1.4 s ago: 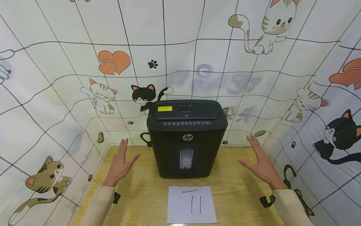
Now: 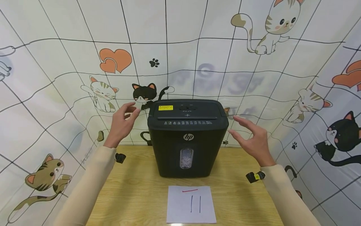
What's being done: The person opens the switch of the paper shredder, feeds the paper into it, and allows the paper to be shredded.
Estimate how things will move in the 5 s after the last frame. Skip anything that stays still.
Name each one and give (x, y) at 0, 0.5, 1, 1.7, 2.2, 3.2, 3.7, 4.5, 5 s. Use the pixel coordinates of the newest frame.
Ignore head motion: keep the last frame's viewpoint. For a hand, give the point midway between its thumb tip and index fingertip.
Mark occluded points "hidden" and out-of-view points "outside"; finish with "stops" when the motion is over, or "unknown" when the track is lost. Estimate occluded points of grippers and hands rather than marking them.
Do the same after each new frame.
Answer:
left hand: (140, 106) (155, 93) (172, 93) (191, 97) (188, 99) (188, 103) (186, 104) (188, 98) (185, 93)
right hand: (234, 126) (227, 125) (222, 129) stops

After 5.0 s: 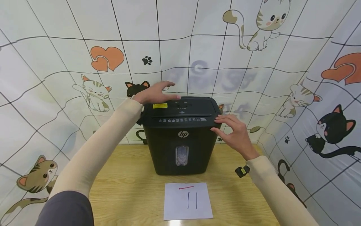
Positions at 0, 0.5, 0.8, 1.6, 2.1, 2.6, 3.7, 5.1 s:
left hand: (179, 91) (167, 89) (158, 98) (145, 129) (144, 143) (149, 157) (170, 184) (172, 190)
right hand: (216, 126) (216, 126) (217, 127) (222, 133) (225, 142) (223, 156) (207, 179) (204, 189)

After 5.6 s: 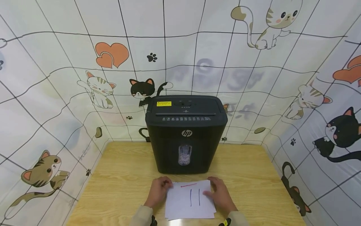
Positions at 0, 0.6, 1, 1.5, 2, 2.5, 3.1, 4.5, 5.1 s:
white paper sheet with red line and two blue strokes: (190, 199) (191, 188) (190, 182) (191, 171) (192, 157) (192, 145) (191, 128) (188, 97) (188, 99)
left hand: (174, 185) (172, 178) (171, 172) (171, 164) (170, 147) (168, 136) (166, 119) (165, 88) (165, 91)
right hand: (207, 186) (211, 181) (211, 176) (215, 166) (218, 152) (219, 143) (220, 126) (217, 97) (216, 97)

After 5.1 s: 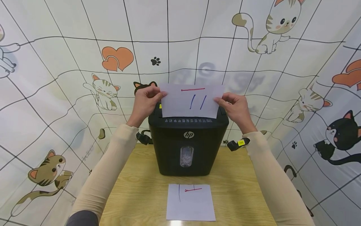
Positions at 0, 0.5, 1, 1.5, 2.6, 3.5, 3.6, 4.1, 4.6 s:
white paper sheet with red line and two blue strokes: (191, 101) (190, 102) (190, 104) (189, 106) (189, 111) (189, 117) (189, 117) hidden hidden
left hand: (168, 93) (167, 95) (167, 100) (167, 103) (169, 110) (171, 110) (170, 112) (164, 120) (156, 132)
right hand: (218, 100) (216, 101) (215, 105) (215, 107) (214, 109) (217, 111) (217, 111) (223, 120) (228, 131)

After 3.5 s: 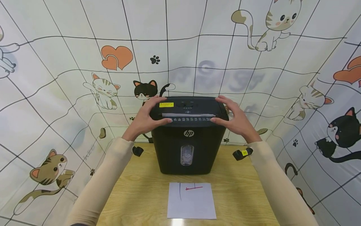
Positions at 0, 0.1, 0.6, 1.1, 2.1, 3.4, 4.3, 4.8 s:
left hand: (171, 109) (170, 110) (164, 119) (156, 131) (157, 166) (175, 186) stops
right hand: (216, 109) (217, 110) (223, 118) (228, 129) (224, 161) (208, 185) (208, 189) (208, 190)

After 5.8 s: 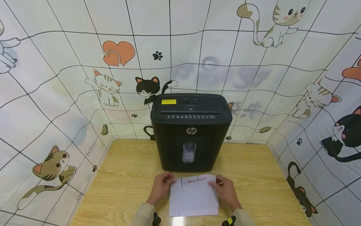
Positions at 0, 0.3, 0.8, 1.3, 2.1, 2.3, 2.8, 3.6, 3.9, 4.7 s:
white paper sheet with red arrow and blue marks: (193, 193) (194, 187) (195, 180) (195, 171) (194, 150) (195, 146) (196, 129) (197, 99) (195, 94) (194, 96)
left hand: (177, 180) (178, 177) (177, 170) (176, 160) (173, 139) (172, 134) (171, 116) (170, 84) (170, 79) (171, 82)
right hand: (213, 183) (215, 181) (216, 171) (218, 164) (222, 144) (224, 139) (226, 122) (228, 92) (226, 87) (222, 90)

